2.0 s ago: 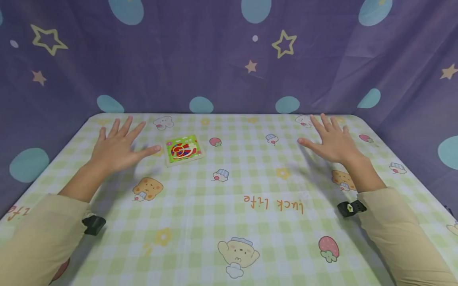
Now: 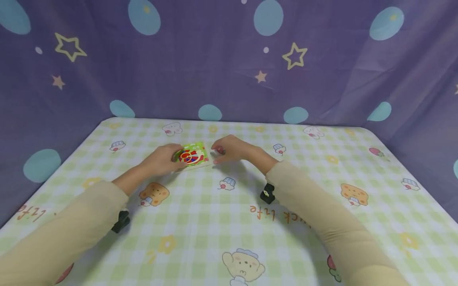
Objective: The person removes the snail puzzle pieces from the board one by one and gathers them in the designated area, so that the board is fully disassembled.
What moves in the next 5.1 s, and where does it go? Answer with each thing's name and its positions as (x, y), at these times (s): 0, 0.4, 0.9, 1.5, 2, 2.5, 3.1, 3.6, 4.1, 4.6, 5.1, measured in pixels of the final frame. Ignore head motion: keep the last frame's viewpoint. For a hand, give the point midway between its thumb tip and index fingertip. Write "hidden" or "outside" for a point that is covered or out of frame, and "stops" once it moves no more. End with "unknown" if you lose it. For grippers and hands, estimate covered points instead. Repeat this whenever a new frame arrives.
wooden snail puzzle board: (192, 156) (190, 156) (198, 165) (220, 186) (237, 201) (240, 205) stops
left hand: (179, 154) (182, 155) (189, 165) (211, 185) (226, 202) (229, 207) (237, 210) stops
right hand: (209, 155) (193, 157) (201, 167) (224, 189) (241, 207) (244, 209) (245, 193) stops

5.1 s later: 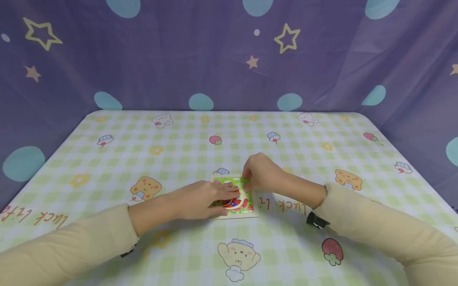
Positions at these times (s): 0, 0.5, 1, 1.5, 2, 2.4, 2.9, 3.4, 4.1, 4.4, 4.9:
green corner puzzle piece: (244, 183) (244, 183) (244, 182) (243, 181) (243, 181) (242, 179) (256, 175) (284, 170) (301, 165) stops
right hand: (238, 186) (238, 185) (238, 184) (239, 181) (239, 179) (238, 178) (252, 171) (278, 166) (294, 162) (296, 163) (281, 158)

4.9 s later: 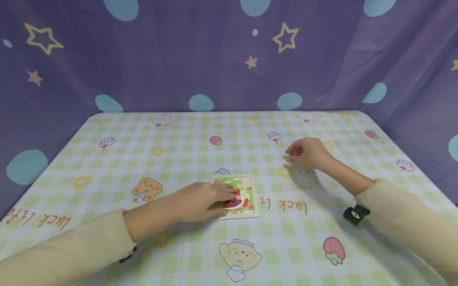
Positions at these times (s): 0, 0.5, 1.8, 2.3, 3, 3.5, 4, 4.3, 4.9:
green edge puzzle piece with red spot: (234, 182) (234, 182) (231, 182) (231, 180) (255, 174) (277, 167) (284, 167) stops
right hand: (281, 158) (245, 169) (230, 180) (229, 178) (252, 170) (274, 164) (281, 163) (282, 163) (269, 163)

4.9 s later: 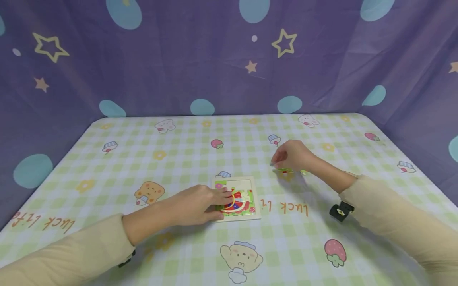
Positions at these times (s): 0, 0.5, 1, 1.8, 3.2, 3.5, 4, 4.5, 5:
puzzle piece with pink flower: (220, 184) (220, 184) (220, 184) (220, 184) (221, 184) (221, 184) (224, 181) (251, 175) (268, 171)
right hand: (269, 166) (236, 181) (222, 184) (220, 185) (217, 184) (218, 183) (221, 176) (246, 171) (262, 168)

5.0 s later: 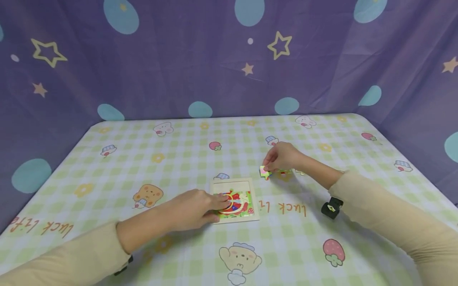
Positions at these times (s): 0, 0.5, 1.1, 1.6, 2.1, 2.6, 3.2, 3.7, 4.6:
right hand: (260, 169) (260, 167) (247, 179) (242, 190) (241, 195) (240, 197) (240, 197) (240, 201) (242, 197)

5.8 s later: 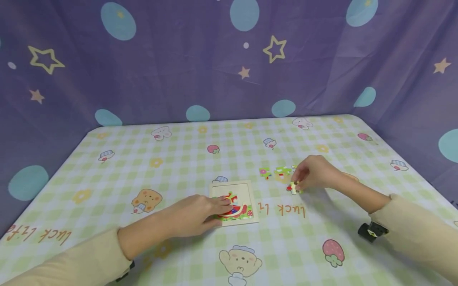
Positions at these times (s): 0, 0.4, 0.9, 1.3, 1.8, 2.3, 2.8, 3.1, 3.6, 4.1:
red, white and green puzzle piece: (294, 188) (301, 184) stops
right hand: (290, 186) (296, 183) (292, 175) (257, 179) (231, 195) (227, 199) stops

